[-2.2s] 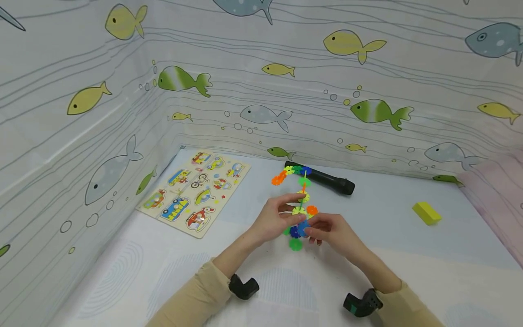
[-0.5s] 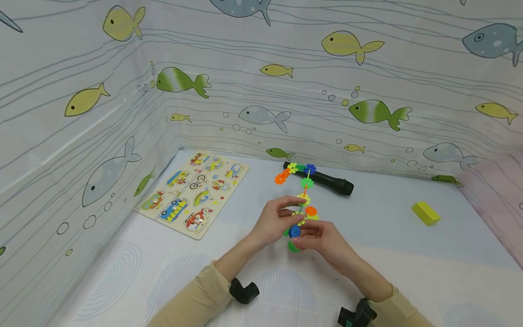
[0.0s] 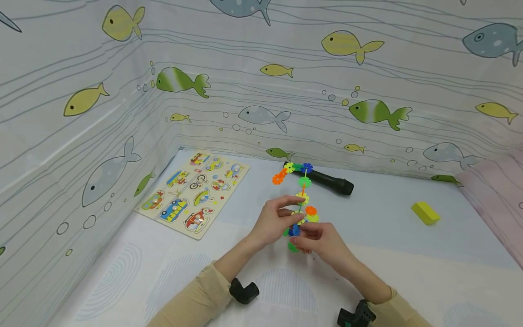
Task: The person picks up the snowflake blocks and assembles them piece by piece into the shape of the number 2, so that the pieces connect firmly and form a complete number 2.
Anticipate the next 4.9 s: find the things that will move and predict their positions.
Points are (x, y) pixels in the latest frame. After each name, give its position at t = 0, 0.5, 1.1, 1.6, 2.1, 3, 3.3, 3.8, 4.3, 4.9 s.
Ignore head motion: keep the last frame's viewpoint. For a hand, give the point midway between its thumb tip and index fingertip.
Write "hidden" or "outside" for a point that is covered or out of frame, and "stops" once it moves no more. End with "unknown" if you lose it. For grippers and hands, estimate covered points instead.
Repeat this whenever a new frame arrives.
multicolored snowflake block chain: (302, 197) (303, 197) (304, 198) (304, 198) (313, 201) (310, 196) (312, 196) (310, 194) (305, 190) (305, 188)
light blue snowflake block: (295, 231) (295, 230) (300, 226) (302, 225) (301, 227) (306, 222) (307, 221) (307, 220) (303, 216) (303, 214)
left hand: (301, 209) (302, 209) (300, 208) (301, 211) (306, 218) (306, 213) (306, 216) (304, 216) (301, 211) (300, 210)
right hand: (288, 240) (288, 234) (294, 231) (295, 232) (293, 233) (305, 218) (306, 218) (306, 218) (310, 208) (308, 217)

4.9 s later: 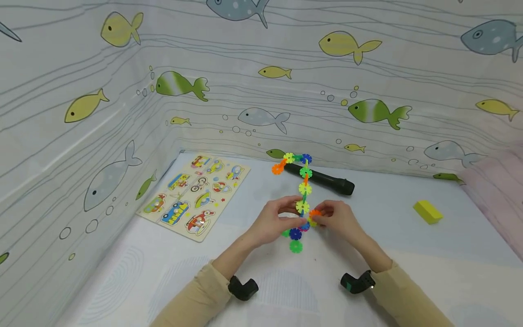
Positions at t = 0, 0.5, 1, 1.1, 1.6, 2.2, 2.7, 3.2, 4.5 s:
orange snowflake block: (315, 213) (297, 234) (298, 231) (298, 231) (299, 229) (300, 228) (301, 229) (295, 225) (294, 225)
right hand: (308, 218) (292, 238) (295, 231) (295, 231) (294, 232) (293, 232) (293, 231) (298, 231) (309, 219)

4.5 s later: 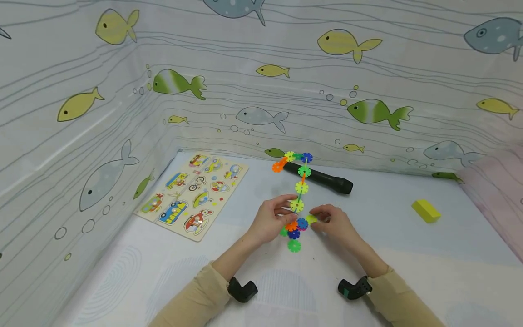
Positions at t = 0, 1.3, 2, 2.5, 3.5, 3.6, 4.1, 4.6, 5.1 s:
yellow snowflake block: (311, 219) (295, 238) (290, 238) (291, 236) stops
right hand: (307, 219) (291, 239) (286, 237) (281, 240) (280, 240) (280, 238) stops

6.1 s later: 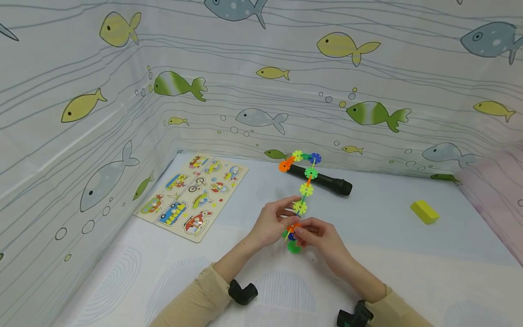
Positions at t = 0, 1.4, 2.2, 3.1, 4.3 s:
light blue snowflake block: hidden (308, 234) (287, 249) (287, 246) (287, 242)
right hand: (290, 229) (300, 237) (282, 258) (283, 254) (283, 248)

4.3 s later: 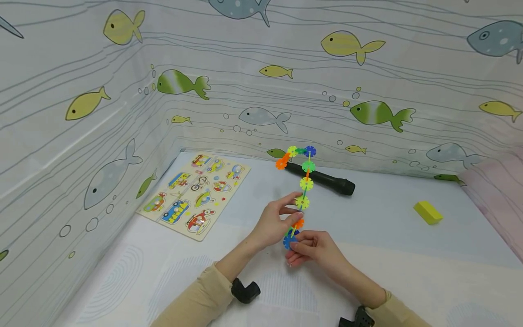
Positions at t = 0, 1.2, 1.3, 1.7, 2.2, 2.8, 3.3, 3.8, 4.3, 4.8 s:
multicolored snowflake block chain: (306, 183) (320, 198) (321, 198) (327, 196) (331, 194) (326, 185) (322, 179) (320, 175) (323, 179) (327, 184)
light blue snowflake block: (301, 213) (305, 224) (305, 224) (312, 219) (317, 217) (312, 209) (309, 203) (307, 199) (310, 201) (311, 204)
orange snowflake block: (298, 223) (300, 234) (301, 234) (306, 228) (312, 225) (307, 217) (304, 211) stops
yellow snowflake block: (294, 231) (294, 242) (295, 242) (301, 236) (301, 232) (302, 225) (300, 221) (299, 217) (301, 219) hidden
light blue snowflake block: (290, 242) (289, 250) (290, 250) (296, 246) (302, 244) (297, 235) (295, 233) stops
pink snowflake block: (308, 238) (308, 238) (308, 238) (308, 238) (308, 238) (308, 238) (309, 240) (307, 223) stops
left hand: (299, 205) (303, 217) (303, 218) (304, 226) (308, 229) (303, 221) (300, 215) stops
right hand: (285, 247) (310, 216) (311, 217) (317, 213) (321, 210) (312, 218) (304, 242) (303, 227) stops

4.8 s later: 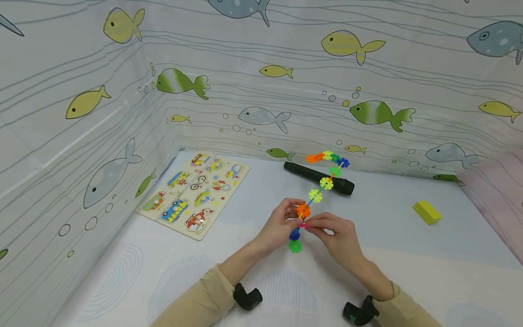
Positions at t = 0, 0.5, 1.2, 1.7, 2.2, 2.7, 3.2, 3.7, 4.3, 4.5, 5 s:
bright green snowflake block: (295, 246) (295, 246) (295, 246) (295, 246) (295, 248) (297, 249) (312, 225) (310, 219) (307, 222) stops
right hand: (301, 230) (303, 232) (303, 233) (300, 229) (291, 254) (291, 252) (307, 227) (307, 219) (305, 225) stops

